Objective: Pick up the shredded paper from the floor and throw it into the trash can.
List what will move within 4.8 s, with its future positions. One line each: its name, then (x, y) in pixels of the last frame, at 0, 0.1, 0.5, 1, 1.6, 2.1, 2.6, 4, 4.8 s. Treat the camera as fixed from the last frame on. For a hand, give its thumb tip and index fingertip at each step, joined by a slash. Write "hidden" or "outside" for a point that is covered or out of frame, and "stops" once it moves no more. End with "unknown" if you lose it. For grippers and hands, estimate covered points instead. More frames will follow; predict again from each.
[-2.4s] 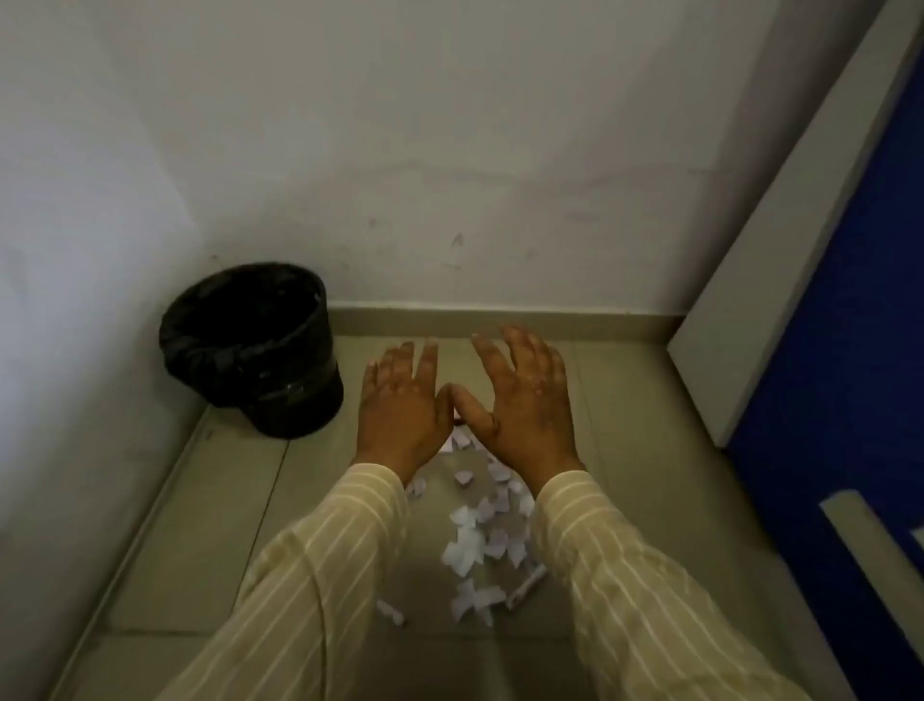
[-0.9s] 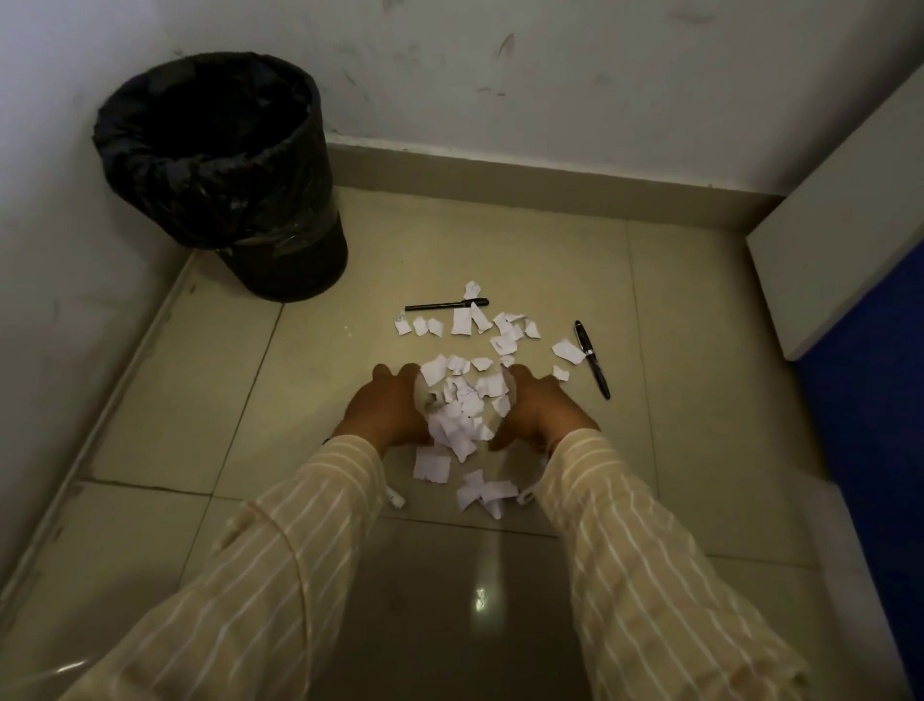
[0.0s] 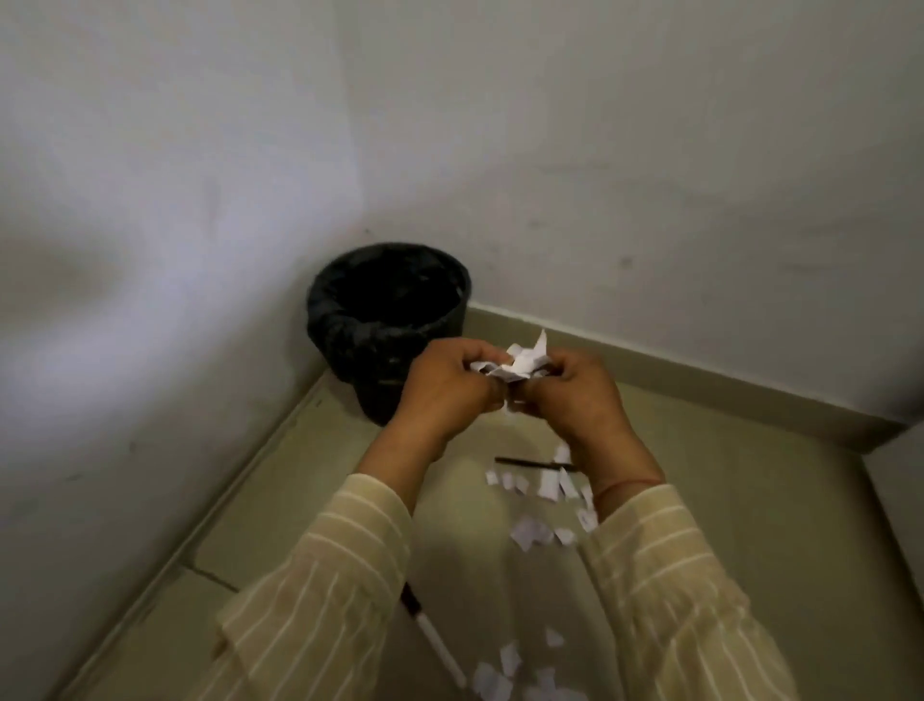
bunch of white paper scraps: (515, 363) (476, 292) (374, 285) hidden hidden hidden hidden hidden hidden
bunch of white paper scraps: (517, 682) (517, 682) (517, 682) (517, 682) (539, 648) (538, 621) (518, 627) (542, 613) (546, 615)
left hand: (503, 393)/(516, 368) (471, 325)/(478, 304) (369, 289)/(369, 251) (503, 534)/(490, 500) (523, 664)/(553, 545) (518, 654)/(522, 523) (498, 598)/(487, 500) (509, 594)/(517, 543) (527, 632)/(530, 557)
right hand: (504, 397)/(508, 375) (468, 329)/(479, 317) (406, 268)/(408, 254) (528, 532)/(535, 530) (553, 662)/(567, 620) outside/(577, 648) (518, 695)/(557, 630) (694, 664)/(731, 676) (614, 655)/(617, 619)

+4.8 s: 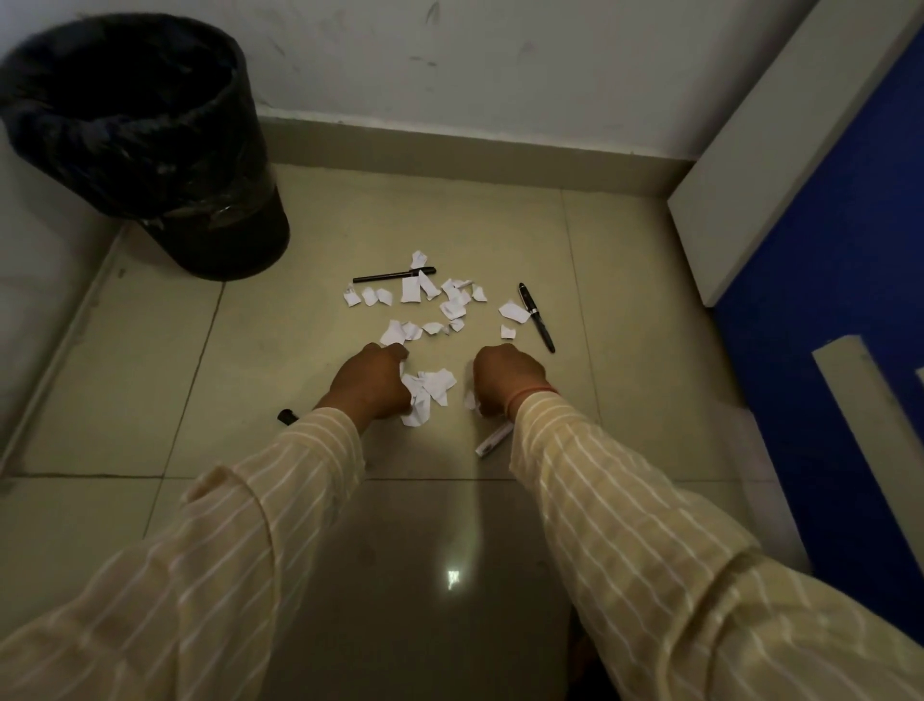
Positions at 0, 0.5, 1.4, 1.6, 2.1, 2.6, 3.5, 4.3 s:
bunch of white paper scraps: (426, 393) (418, 397) (180, 17) outside hidden hidden hidden hidden
bunch of white paper scraps: (416, 328) (416, 328) (416, 328) (416, 328) (416, 328) (416, 328) (421, 338) (413, 367)
left hand: (410, 409)/(403, 354) (405, 425)/(396, 366) (160, 31)/(182, 26) outside (238, 164)/(256, 131) (397, 342)/(390, 319) (389, 354)/(386, 301) (414, 378)/(402, 350)
right hand: (486, 402)/(486, 378) (434, 436)/(438, 369) (164, 43)/(179, 54) outside (307, 159)/(301, 149) (457, 369)/(475, 338) (442, 351)/(456, 308) (403, 397)/(413, 347)

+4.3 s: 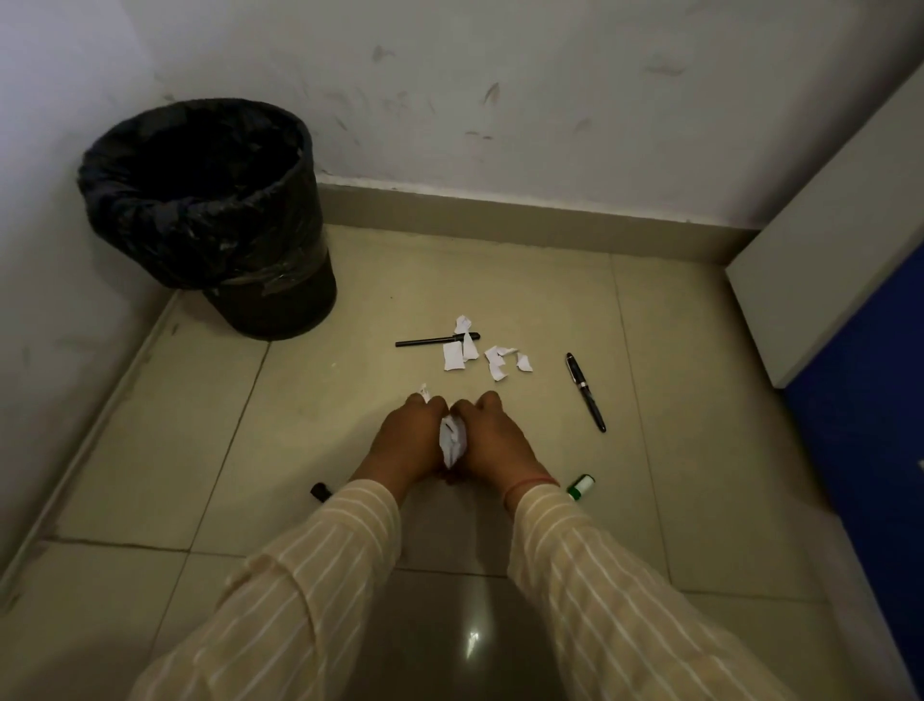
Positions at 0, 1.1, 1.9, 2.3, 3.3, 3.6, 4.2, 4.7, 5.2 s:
bunch of white paper scraps: (452, 438) (196, 125) hidden hidden hidden hidden hidden hidden hidden
bunch of white paper scraps: (476, 354) (476, 354) (476, 354) (476, 354) (476, 354) (476, 354) (475, 367) (471, 381) (475, 403)
left hand: (455, 455)/(442, 422) (162, 69)/(154, 63) (263, 140)/(279, 156) (410, 243)/(416, 243) (418, 369)/(424, 341) (465, 404)/(466, 376) (462, 388)/(465, 375) (476, 386)/(458, 350) (462, 424)/(453, 377)
right hand: (442, 476)/(454, 420) (194, 127)/(192, 112) (436, 285)/(425, 281) (502, 319)/(494, 317) (533, 392)/(525, 372) (498, 414)/(496, 388) (495, 347)/(485, 315) (505, 370)/(504, 341) (486, 420)/(485, 371)

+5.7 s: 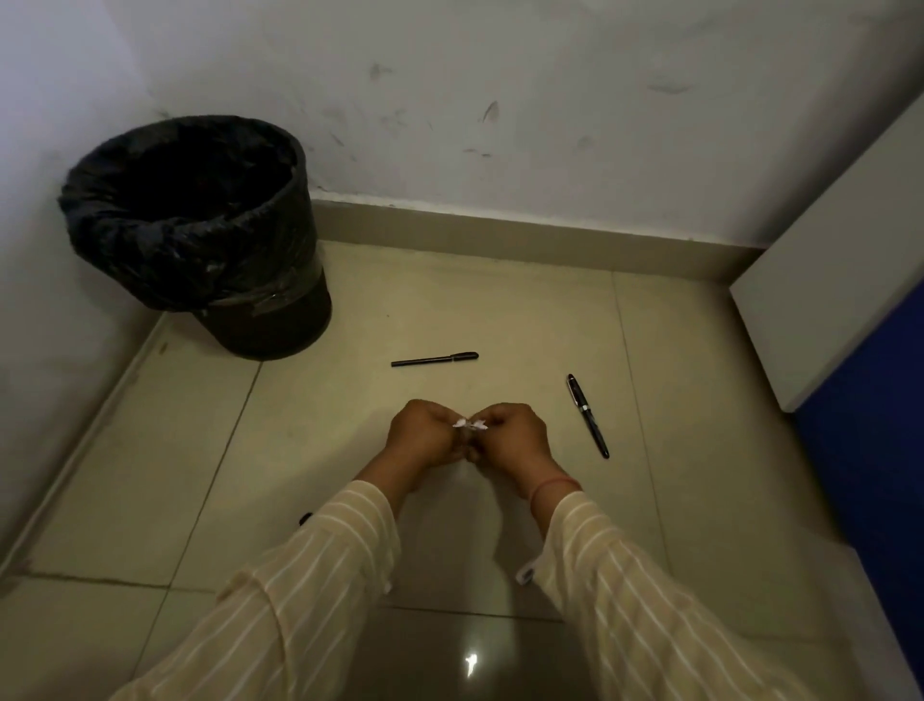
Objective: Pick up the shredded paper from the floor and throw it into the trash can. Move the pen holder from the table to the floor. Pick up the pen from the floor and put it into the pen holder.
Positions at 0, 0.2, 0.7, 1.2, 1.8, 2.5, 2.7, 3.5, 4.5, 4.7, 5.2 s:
bunch of white paper scraps: (469, 426) (444, 349) (172, 94) hidden hidden hidden hidden hidden hidden hidden hidden
cream pen holder: hidden hidden hidden hidden hidden hidden hidden (464, 287) (471, 417) stops
slim black pen: (435, 360) (435, 360) (435, 360) (435, 360) (435, 360) (435, 360) (435, 360) (435, 360) (435, 360) (438, 358) (378, 319)
black pen with silver trim: (588, 416) (588, 416) (588, 416) (588, 416) (588, 416) hidden hidden hidden (580, 395) (573, 405) (522, 377)
left hand: (471, 441)/(466, 438) (434, 360)/(436, 355) (159, 82)/(141, 85) (158, 61)/(176, 75) unknown
right hand: (460, 438)/(464, 439) (448, 369)/(447, 359) (149, 116)/(153, 96) (199, 93)/(182, 107) unknown

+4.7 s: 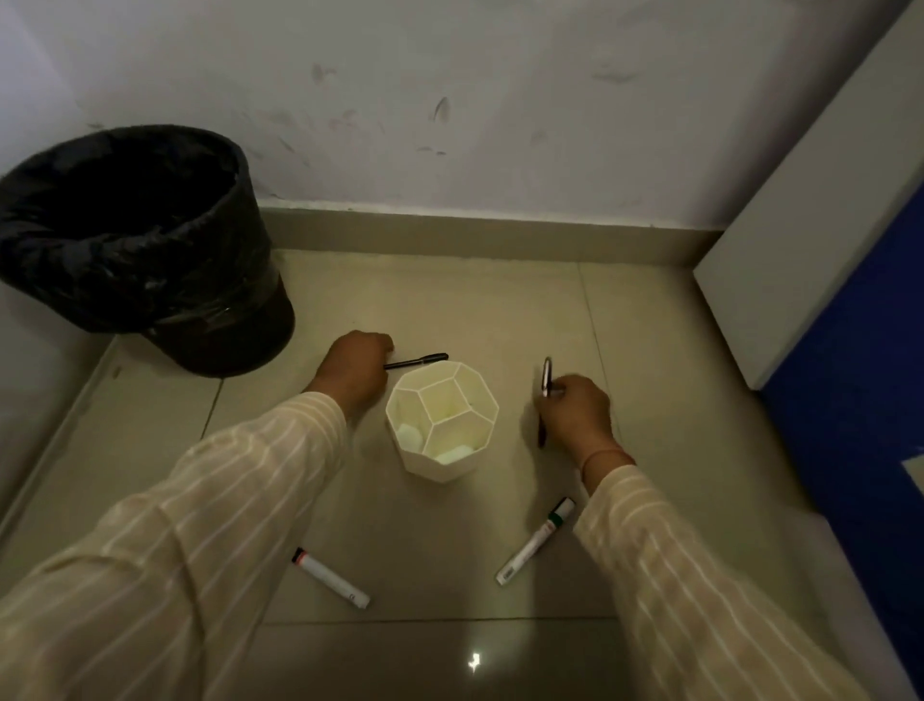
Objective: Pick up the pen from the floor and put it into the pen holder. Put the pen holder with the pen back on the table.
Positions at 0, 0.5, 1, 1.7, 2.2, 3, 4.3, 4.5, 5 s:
cream pen holder: (442, 419) (442, 419) (442, 419) (442, 419) (442, 419) (442, 419) (476, 259) (553, 36) hidden
slim black pen: (409, 363) (341, 327) (417, 337) (393, 386) (393, 386) (393, 386) (417, 194) outside hidden
black pen with silver trim: (544, 400) (488, 377) (463, 378) (463, 378) (463, 378) (463, 378) (523, 183) outside hidden
white marker with green cap: (536, 541) (536, 541) (536, 541) (513, 524) (482, 418) (484, 438) (472, 309) (551, 63) hidden
white marker with black cap: (329, 577) (329, 577) (329, 577) (329, 577) (316, 592) (369, 416) (425, 265) outside hidden
left hand: (374, 373)/(387, 361) (368, 352)/(357, 330) (433, 371)/(432, 350) (345, 423)/(318, 414) (295, 553)/(266, 514) (367, 398)/(334, 334) (467, 291)/(424, 204) (532, 70)/outside unknown
right hand: (543, 398)/(544, 396) (476, 377)/(487, 380) (535, 458)/(562, 471) (516, 480)/(532, 486) (463, 420)/(481, 418) (503, 376)/(504, 414) (470, 326)/(529, 221) (582, 53)/outside unknown

